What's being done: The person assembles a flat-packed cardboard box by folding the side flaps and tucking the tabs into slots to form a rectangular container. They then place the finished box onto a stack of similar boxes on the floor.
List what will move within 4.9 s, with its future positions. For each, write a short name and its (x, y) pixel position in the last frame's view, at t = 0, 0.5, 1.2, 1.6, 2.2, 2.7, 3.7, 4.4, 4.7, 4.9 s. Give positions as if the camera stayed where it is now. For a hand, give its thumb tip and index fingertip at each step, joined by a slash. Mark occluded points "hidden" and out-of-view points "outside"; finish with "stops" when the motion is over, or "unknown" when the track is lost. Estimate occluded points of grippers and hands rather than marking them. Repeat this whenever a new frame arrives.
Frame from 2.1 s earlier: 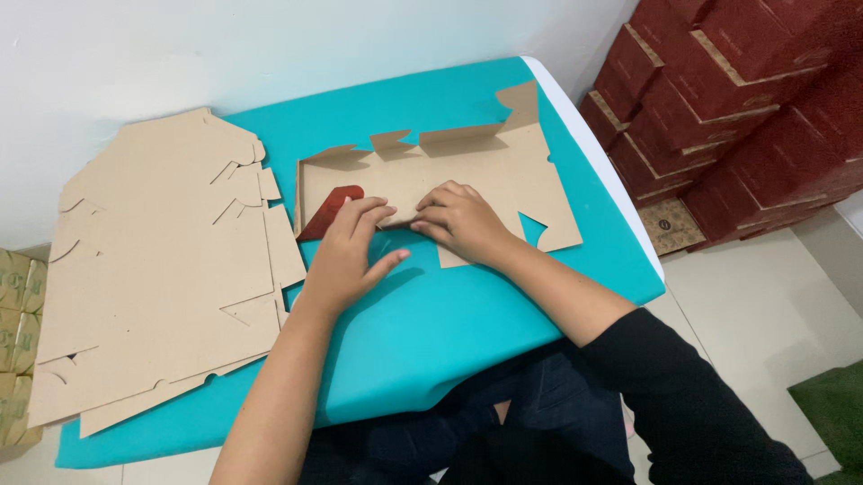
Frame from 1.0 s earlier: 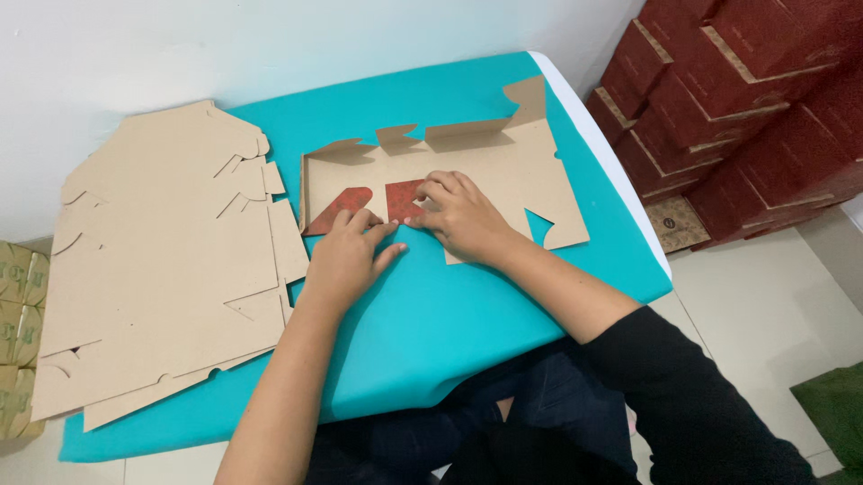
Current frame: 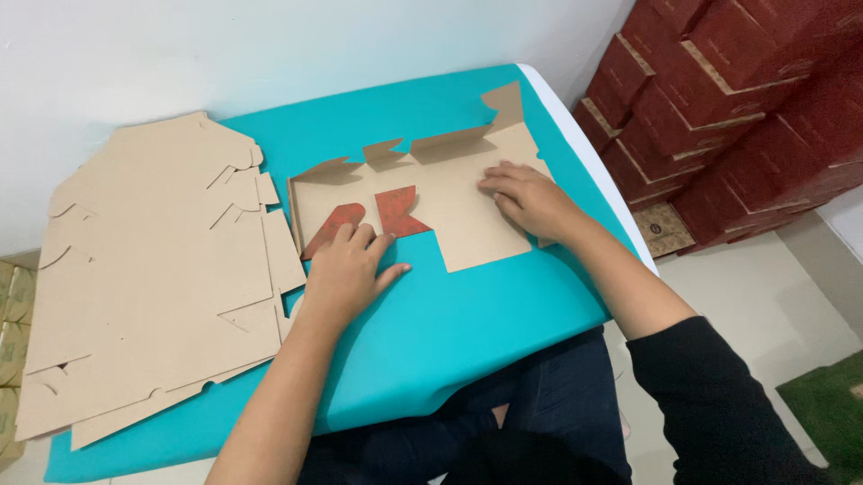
left hand: (404, 266)/(389, 241) (450, 275)/(433, 223) (447, 252)/(431, 219) (436, 238)/(419, 222) (461, 274)/(437, 224) (438, 239)/(422, 220) (458, 266)/(450, 221) stops
right hand: (496, 200)/(479, 188) (500, 199)/(482, 189) (518, 204)/(488, 199) (523, 220)/(495, 208) (512, 219)/(496, 209) (503, 216)/(502, 212) (481, 208)/(492, 152) (507, 216)/(501, 218) (524, 202)/(515, 211) (527, 197)/(516, 190)

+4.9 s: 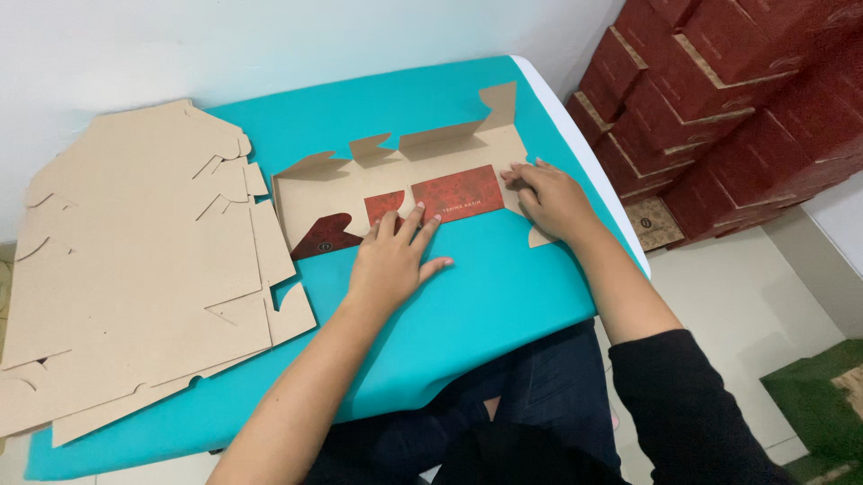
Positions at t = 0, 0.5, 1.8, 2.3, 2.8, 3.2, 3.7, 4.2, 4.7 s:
red and tan cardboard box: (418, 181) (430, 177) (410, 166) (409, 165) (411, 163) (411, 166) (411, 144) (439, 132) (370, 174)
left hand: (448, 260)/(436, 218) (426, 235)/(394, 197) (446, 236)/(438, 202) (466, 259)/(469, 225) (468, 261)/(475, 227) (467, 263)/(472, 230) (390, 198)/(362, 156) (344, 190)/(305, 141) (282, 225)/(262, 206)
right hand: (519, 190)/(508, 183) (507, 257)/(481, 238) (486, 260)/(488, 255) (507, 200)/(518, 203) (496, 241)/(486, 233) (521, 244)/(508, 237) (509, 212)/(519, 205) (553, 178)/(557, 139) (496, 197)/(489, 167)

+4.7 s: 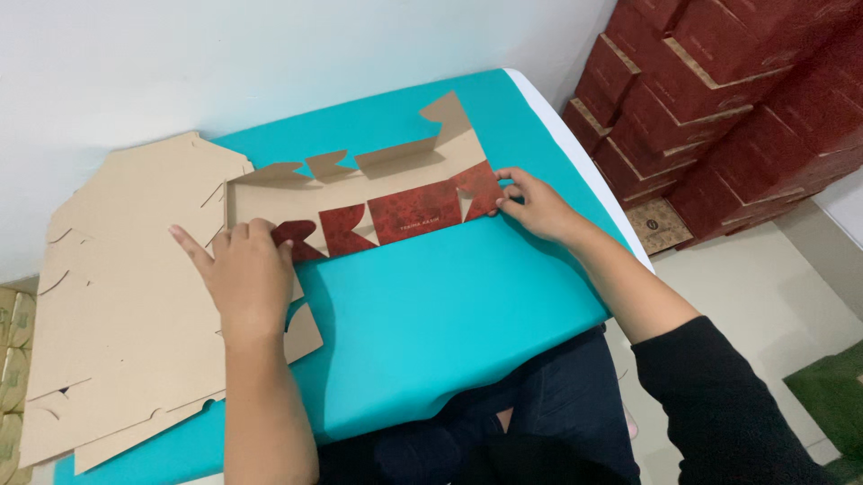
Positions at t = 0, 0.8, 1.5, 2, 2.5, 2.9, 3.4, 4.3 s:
red and tan cardboard box: (371, 193) (346, 199) (338, 201) (334, 199) (334, 199) (332, 197) (333, 190) (375, 164)
left hand: (288, 247)/(268, 230) (389, 210)/(376, 207) (390, 225)/(386, 209) (378, 223)/(376, 210) (352, 217)/(322, 175) (313, 236)/(302, 222) (322, 232)/(313, 219) (395, 209)/(389, 211)
right hand: (496, 209)/(487, 179) (464, 201)/(466, 191) (429, 208)/(422, 200) (416, 208)/(403, 194) (410, 212)/(393, 194) (416, 211)/(395, 191) (417, 212)/(396, 194) (420, 207)/(404, 202)

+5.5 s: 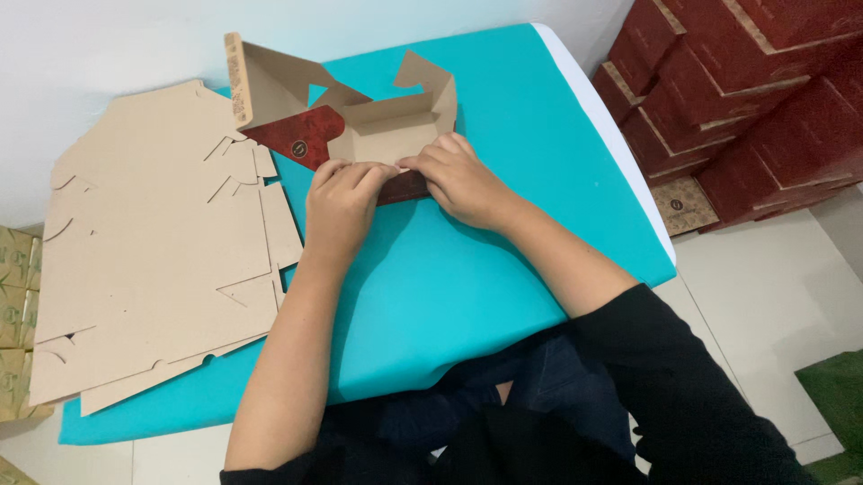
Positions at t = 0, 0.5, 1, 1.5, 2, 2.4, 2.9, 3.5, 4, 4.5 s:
red and tan cardboard box: (361, 131) (357, 129) (361, 128) (368, 125) (383, 127) (380, 126) (389, 133) (367, 132) (363, 134) (378, 109)
left hand: (385, 172)/(391, 174) (384, 169)/(391, 171) (385, 160)/(387, 166) (387, 163)/(402, 141) (390, 179)/(389, 149) (393, 192)/(389, 172) (379, 179)/(357, 164) (437, 204)/(387, 151) (373, 191)/(379, 166) (371, 200)/(373, 182)
right hand: (423, 178)/(407, 167) (418, 171)/(412, 163) (412, 174)/(406, 166) (410, 175)/(414, 170) (416, 174)/(419, 169) (413, 174)/(410, 165) (467, 124)/(458, 115) (433, 159)/(423, 160) (421, 182)/(387, 172) (439, 172)/(427, 136)

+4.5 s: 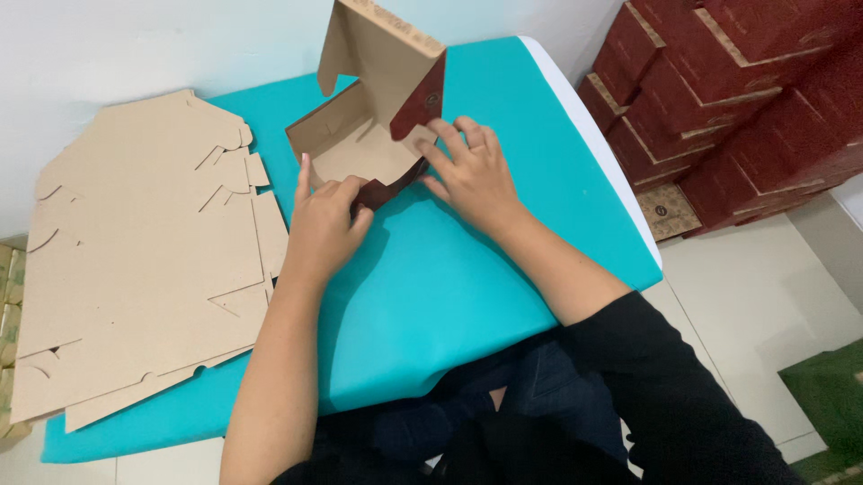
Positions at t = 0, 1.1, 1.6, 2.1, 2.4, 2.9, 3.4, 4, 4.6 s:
red and tan cardboard box: (371, 119) (373, 143) stops
left hand: (365, 208)/(367, 190) (370, 195)/(349, 197) (364, 189)/(351, 196) (362, 187)/(347, 190) (369, 189)/(353, 192) (373, 192)/(378, 176) (380, 193)/(373, 182) (386, 196)/(379, 177) (398, 199)/(382, 184)
right hand: (431, 180)/(419, 145) (421, 171)/(425, 167) (416, 176)/(421, 168) (414, 172)/(418, 166) (416, 177)/(427, 173) (417, 166)/(410, 162) (422, 168)/(407, 173) (421, 168)/(405, 174) (414, 182)/(404, 184)

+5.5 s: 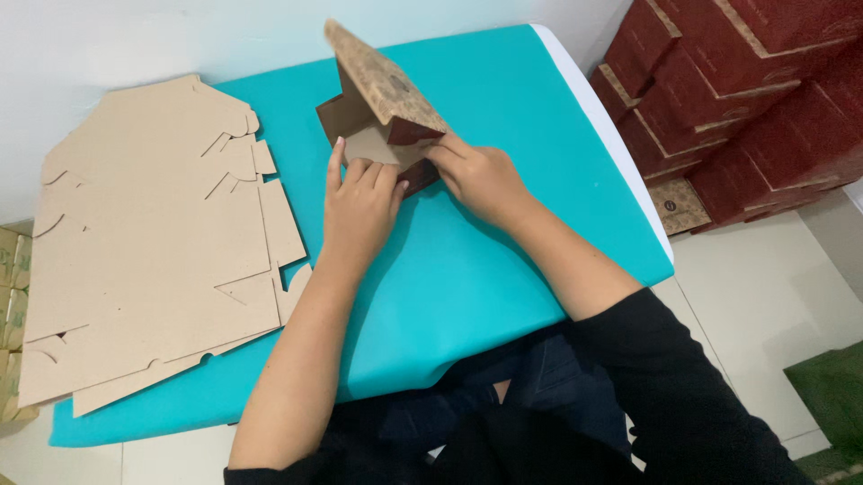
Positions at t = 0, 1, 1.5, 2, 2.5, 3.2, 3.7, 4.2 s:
red and tan cardboard box: (380, 121) (383, 167) (407, 169) (411, 164) (412, 162) (412, 165) (414, 162) (416, 172)
left hand: (407, 181)/(393, 173) (298, 160)/(280, 145) (359, 162)/(334, 115) (340, 160)/(327, 124) (347, 170)/(332, 129) (356, 177)/(342, 135) (356, 177)/(342, 135) (354, 185)/(346, 133)
right hand: (437, 163)/(426, 156) (424, 183)/(443, 170) (444, 151)/(461, 158) (466, 133)/(467, 131) (478, 126)/(474, 122) (473, 128)/(482, 135) (475, 123)/(481, 128) (473, 149)/(477, 141)

